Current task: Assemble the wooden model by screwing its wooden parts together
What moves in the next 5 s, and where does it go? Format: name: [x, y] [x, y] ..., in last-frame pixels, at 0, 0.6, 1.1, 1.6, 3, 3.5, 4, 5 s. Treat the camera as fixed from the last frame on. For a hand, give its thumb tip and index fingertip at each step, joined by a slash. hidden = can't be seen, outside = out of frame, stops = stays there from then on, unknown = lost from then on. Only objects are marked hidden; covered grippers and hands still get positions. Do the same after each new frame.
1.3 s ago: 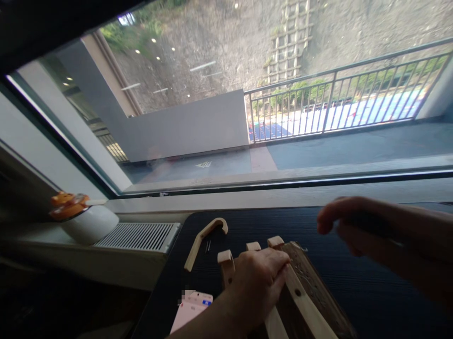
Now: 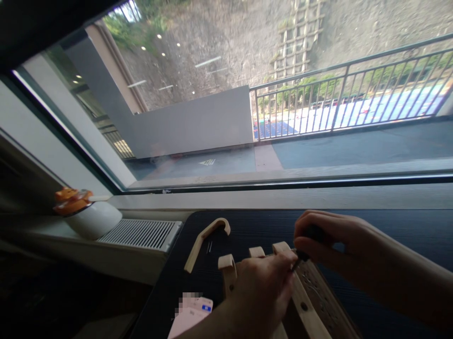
black-handled screwdriver: [309, 243] [295, 242] [296, 243] [298, 242] hidden hidden [319, 229] [289, 255]
small metal screw: hidden hidden hidden hidden [285, 256] [264, 260] [240, 265] [246, 274]
left hand: [289, 274]/[299, 263] [286, 281]/[294, 270] [289, 295]/[298, 273] [290, 297]/[297, 271] [282, 274]/[290, 273] [255, 253]/[260, 245] [242, 259]/[250, 251] [248, 270]/[259, 258]
right hand: [294, 243]/[303, 251] [289, 244]/[281, 237] [294, 248]/[285, 243] [298, 251]/[282, 228] unknown

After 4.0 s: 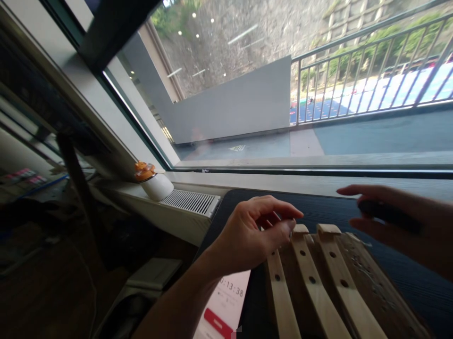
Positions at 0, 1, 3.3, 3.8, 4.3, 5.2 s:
black-handled screwdriver: [388, 214] [337, 237] [380, 223] [367, 225] [353, 230] [362, 223]
long curved wooden slat with holes: [348, 288] [350, 289] [417, 286] [388, 287] [374, 291] [378, 283]
small metal screw: [292, 229] [298, 237] [306, 229] [307, 230] stops
left hand: [295, 224]/[302, 220] [301, 233]/[313, 227] [307, 230]/[316, 229] [307, 230]/[317, 228] [307, 229]/[317, 229] [308, 234]/[319, 231]
right hand: [347, 222]/[336, 196] [320, 238]/[309, 227] [356, 224]/[351, 226] [346, 228]/[331, 224] [339, 233]/[325, 230] [343, 227]/[332, 224]

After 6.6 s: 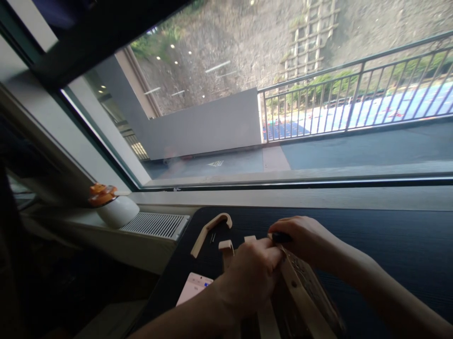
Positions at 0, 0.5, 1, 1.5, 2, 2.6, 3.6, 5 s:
black-handled screwdriver: [281, 237] [281, 237] [299, 219] [305, 222] [297, 229] [297, 231] [289, 230] [285, 232]
left hand: [282, 260]/[287, 267] [283, 257]/[283, 264] [285, 260]/[291, 263] [284, 258]/[295, 249] [284, 258]/[293, 251] [284, 258]/[293, 254] [284, 282]/[290, 260] [285, 258]/[286, 264]
right hand: [282, 239]/[272, 242] [281, 238]/[272, 241] [294, 227]/[280, 219] [299, 229]/[298, 225] [291, 237]/[290, 235] [291, 239]/[290, 235] [284, 237]/[276, 221] [284, 234]/[271, 222]

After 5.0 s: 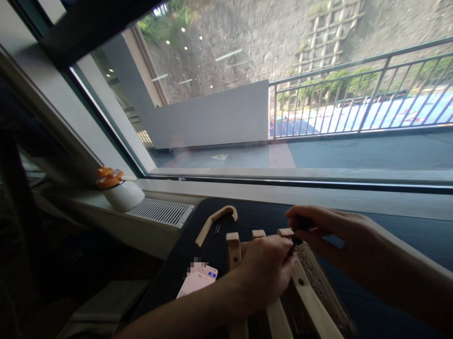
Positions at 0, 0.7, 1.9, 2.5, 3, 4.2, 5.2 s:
left hand: [294, 256]/[295, 262] [295, 254]/[296, 262] [295, 254]/[298, 261] [294, 253]/[296, 261] [295, 253]/[297, 260] [292, 260]/[294, 264] [295, 267]/[298, 266]
right hand: [300, 231]/[285, 218] [301, 228]/[280, 207] [301, 227]/[281, 209] [299, 226]/[287, 210] [303, 227]/[290, 215] [301, 223]/[289, 214] [298, 227]/[295, 219]

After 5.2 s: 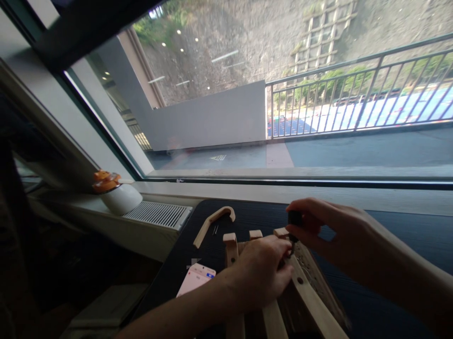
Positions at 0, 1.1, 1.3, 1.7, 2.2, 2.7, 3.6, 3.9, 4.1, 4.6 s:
left hand: [290, 266]/[293, 265] [290, 253]/[293, 259] stops
right hand: [292, 226]/[289, 218] [295, 233]/[291, 230] [295, 231]/[290, 226] stops

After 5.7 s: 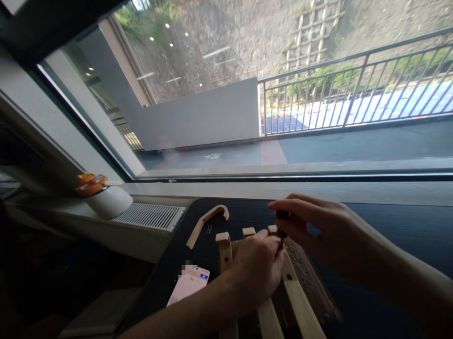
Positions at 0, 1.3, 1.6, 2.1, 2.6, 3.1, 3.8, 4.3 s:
right hand: [283, 221]/[270, 211] [276, 226]/[278, 228] [279, 225]/[280, 225] [281, 222]/[282, 222] [274, 226]/[276, 221] [281, 224]/[263, 204] [277, 224]/[274, 211] [279, 223]/[271, 209]

